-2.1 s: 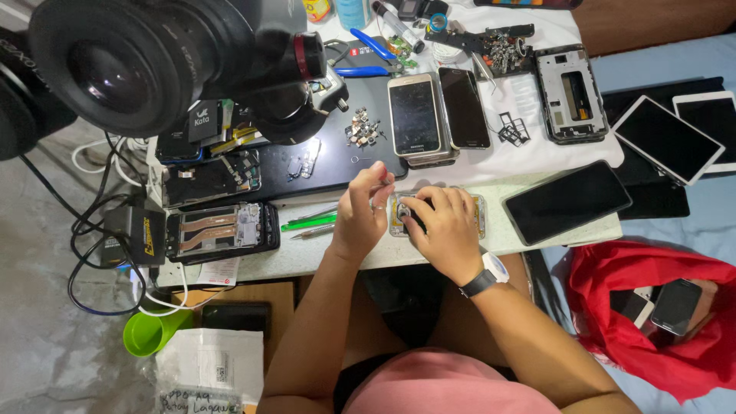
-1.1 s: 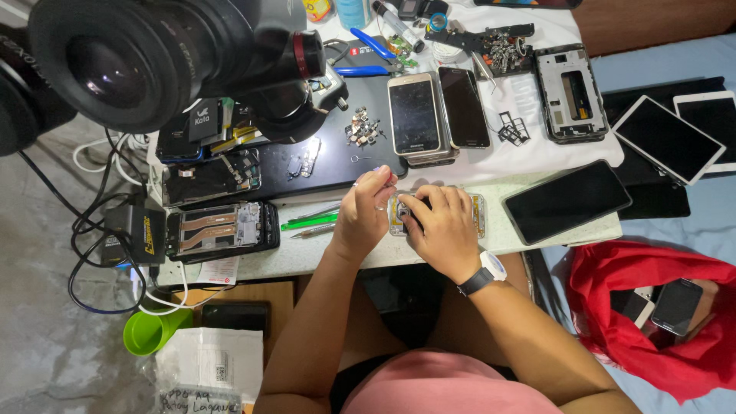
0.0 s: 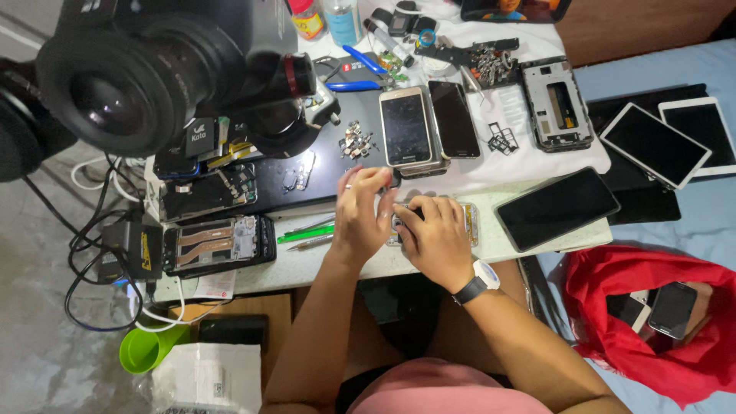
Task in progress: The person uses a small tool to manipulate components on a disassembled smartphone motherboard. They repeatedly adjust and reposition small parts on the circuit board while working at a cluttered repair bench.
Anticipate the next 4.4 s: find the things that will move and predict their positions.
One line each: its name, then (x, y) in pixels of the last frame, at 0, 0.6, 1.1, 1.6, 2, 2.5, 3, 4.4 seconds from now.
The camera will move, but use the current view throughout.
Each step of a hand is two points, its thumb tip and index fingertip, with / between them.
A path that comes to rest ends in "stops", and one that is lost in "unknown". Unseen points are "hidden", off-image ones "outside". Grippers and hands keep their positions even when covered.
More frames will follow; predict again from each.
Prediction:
left hand: (393, 191)/(386, 172) (389, 190)/(382, 171) (392, 186)/(382, 174) (390, 187)/(380, 174) (386, 189)/(381, 175) (387, 194)/(382, 178) (380, 185)/(365, 178) (381, 188)/(368, 177)

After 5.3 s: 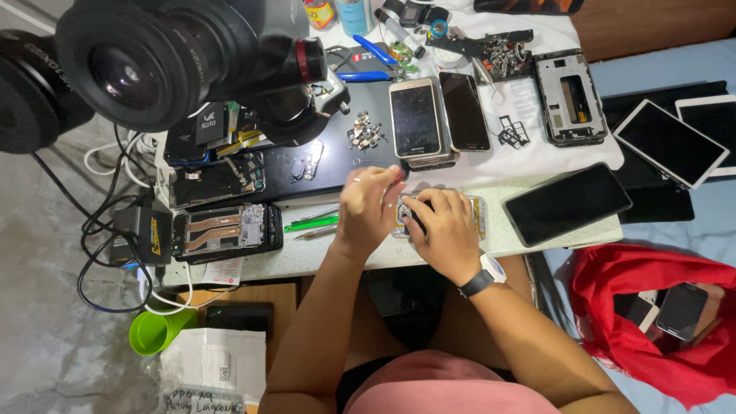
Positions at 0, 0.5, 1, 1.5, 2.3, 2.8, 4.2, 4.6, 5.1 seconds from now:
red-capped precision screwdriver: (400, 191) (397, 188) (394, 187) (380, 180) (340, 204) (338, 205) (341, 203) stops
left hand: (399, 181)/(395, 166) (397, 178)/(391, 163) (395, 177)/(384, 164) (380, 172)/(358, 161) (339, 210)/(310, 203) stops
right hand: (406, 220)/(404, 199) (405, 219)/(405, 198) (406, 218)/(404, 197) (407, 218)/(406, 198) (398, 192)/(398, 191) (397, 198)/(400, 193) (400, 195)/(401, 192) (399, 195)/(402, 193) (394, 198)/(400, 195)

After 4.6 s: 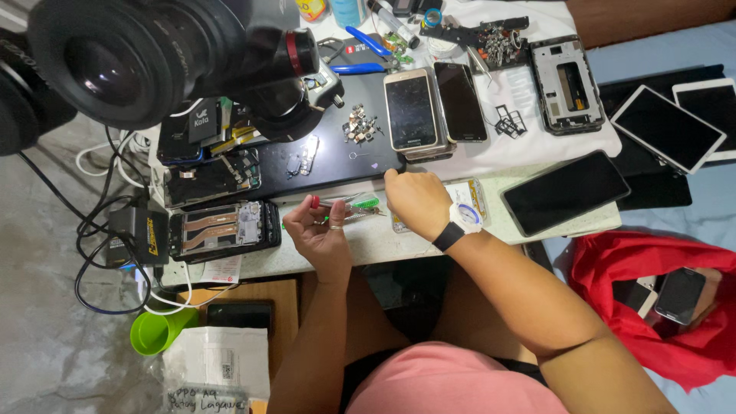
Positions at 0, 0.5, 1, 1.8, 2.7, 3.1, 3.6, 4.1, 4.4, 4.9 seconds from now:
red-capped precision screwdriver: (342, 200) (342, 199) (341, 200) (342, 199) (365, 189) (379, 185) (382, 185) (384, 185) (389, 184) (403, 184)
left hand: (340, 208)/(313, 200) (340, 206)/(312, 200) (340, 207)/(314, 200) (342, 207)/(314, 199) (363, 186)/(346, 176) (378, 182)/(363, 171) (381, 184)/(369, 173) (390, 180)/(381, 170) (395, 178)/(384, 165) (404, 186)/(388, 168)
right hand: (398, 192)/(400, 190) (393, 195)/(399, 192) (394, 196)/(397, 192) (392, 203)/(395, 193) (408, 227)/(410, 194) (408, 226)/(414, 195) (408, 226)/(414, 195) (408, 226)/(414, 194) (412, 226)/(417, 196) (412, 207)/(413, 188)

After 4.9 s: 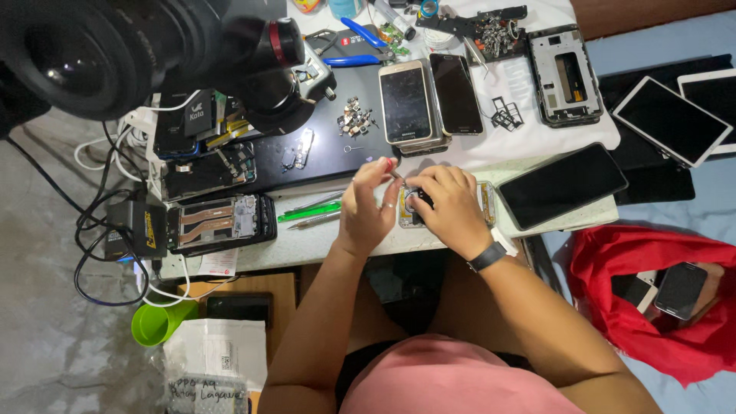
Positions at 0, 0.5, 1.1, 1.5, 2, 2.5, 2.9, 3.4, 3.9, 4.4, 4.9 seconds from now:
red-capped precision screwdriver: (398, 177) (390, 175) (394, 178) (395, 178) (396, 178) (396, 178) (393, 175) (397, 177) (396, 173) (390, 171) (405, 158)
left hand: (400, 180)/(382, 161) (391, 180)/(370, 162) (397, 182)/(379, 164) (398, 181)/(382, 164) (400, 183)/(386, 164) (400, 179)/(385, 161) (399, 177)/(383, 157) (404, 177)/(390, 158) (402, 175)/(387, 153) (392, 169)/(368, 153) (408, 159)/(405, 124)

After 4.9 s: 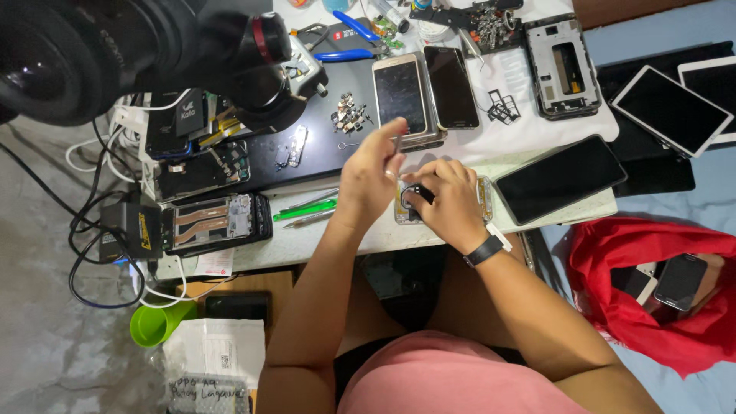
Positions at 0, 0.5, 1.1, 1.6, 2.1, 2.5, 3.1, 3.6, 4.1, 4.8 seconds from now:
red-capped precision screwdriver: (399, 155) (410, 157) (413, 160) (411, 155) (414, 161) (414, 162) (355, 205) (361, 207) stops
left hand: (402, 156)/(398, 120) (414, 159)/(422, 125) (415, 160)/(426, 124) (411, 159)/(422, 123) (415, 163)/(426, 129) (418, 160)/(426, 127) (354, 201)/(326, 184) (360, 208)/(333, 191) stops
right hand: (407, 197)/(407, 181) (415, 192)/(417, 187) (416, 191)/(418, 186) (415, 192)/(417, 188) (415, 191)/(415, 187) (413, 191)/(413, 187) (397, 190)/(402, 184) stops

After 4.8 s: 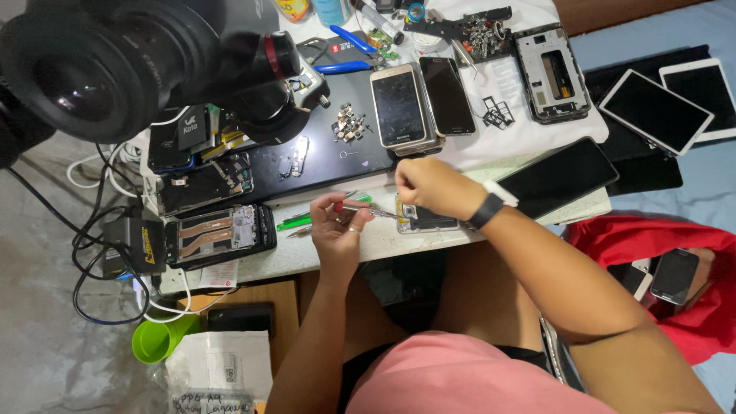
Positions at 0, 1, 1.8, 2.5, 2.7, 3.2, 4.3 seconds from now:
red-capped precision screwdriver: (368, 212) (366, 194) (374, 189) (393, 189) (392, 188) (402, 186) (400, 178)
left hand: (365, 211)/(344, 196) (361, 193)/(333, 178) (372, 193)/(341, 187) (396, 189)/(379, 179) (397, 187)/(381, 177) (404, 185)/(395, 174) (405, 182)/(395, 170)
right hand: (401, 190)/(405, 187) (431, 217)/(427, 190) (432, 216)/(450, 185) (430, 219)/(437, 188) (429, 218)/(433, 184) (425, 217)/(430, 185) (408, 209)/(410, 192)

